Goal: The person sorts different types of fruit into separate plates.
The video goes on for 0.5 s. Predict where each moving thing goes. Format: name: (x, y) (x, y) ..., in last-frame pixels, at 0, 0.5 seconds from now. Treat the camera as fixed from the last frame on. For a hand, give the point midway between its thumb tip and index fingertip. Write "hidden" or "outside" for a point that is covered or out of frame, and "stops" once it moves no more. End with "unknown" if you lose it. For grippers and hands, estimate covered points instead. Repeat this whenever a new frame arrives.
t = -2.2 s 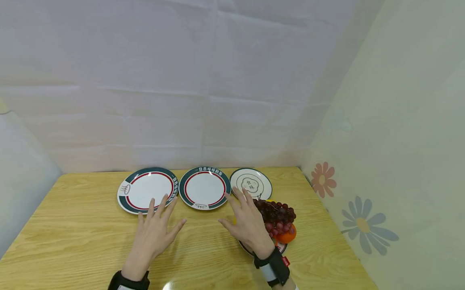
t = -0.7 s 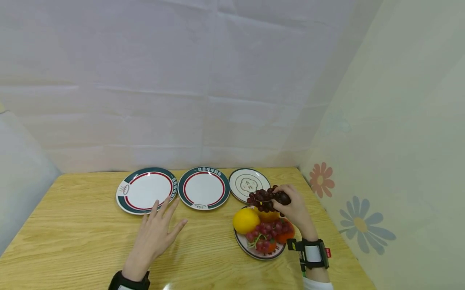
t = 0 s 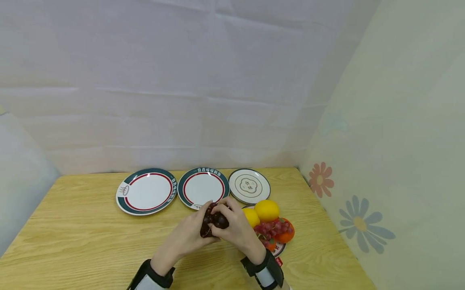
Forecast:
dark purple grape bunch: (214, 219) (196, 198)
left hand: (220, 222) (195, 206)

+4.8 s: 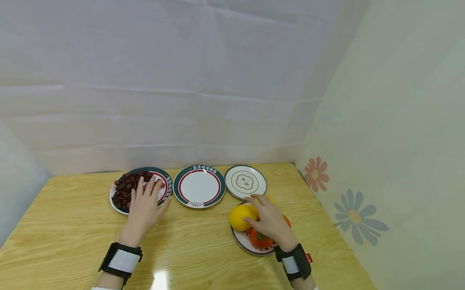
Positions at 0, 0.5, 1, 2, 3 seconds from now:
yellow lemon: (242, 217) (241, 218) (216, 189) (214, 183) (214, 183)
yellow lemon: (262, 205) (262, 205) (262, 205) (260, 208) (202, 193)
left hand: (169, 190) (174, 204) (173, 206) stops
right hand: (248, 209) (238, 220) (216, 191) (255, 199) (201, 196)

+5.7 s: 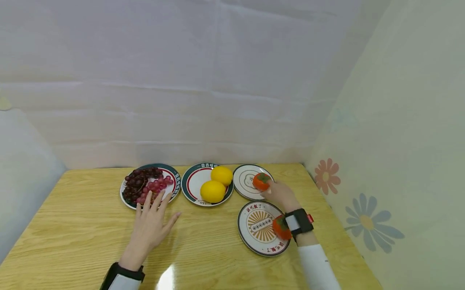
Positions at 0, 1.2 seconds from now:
orange persimmon: (283, 227) (251, 183)
right hand: (269, 190) (253, 184)

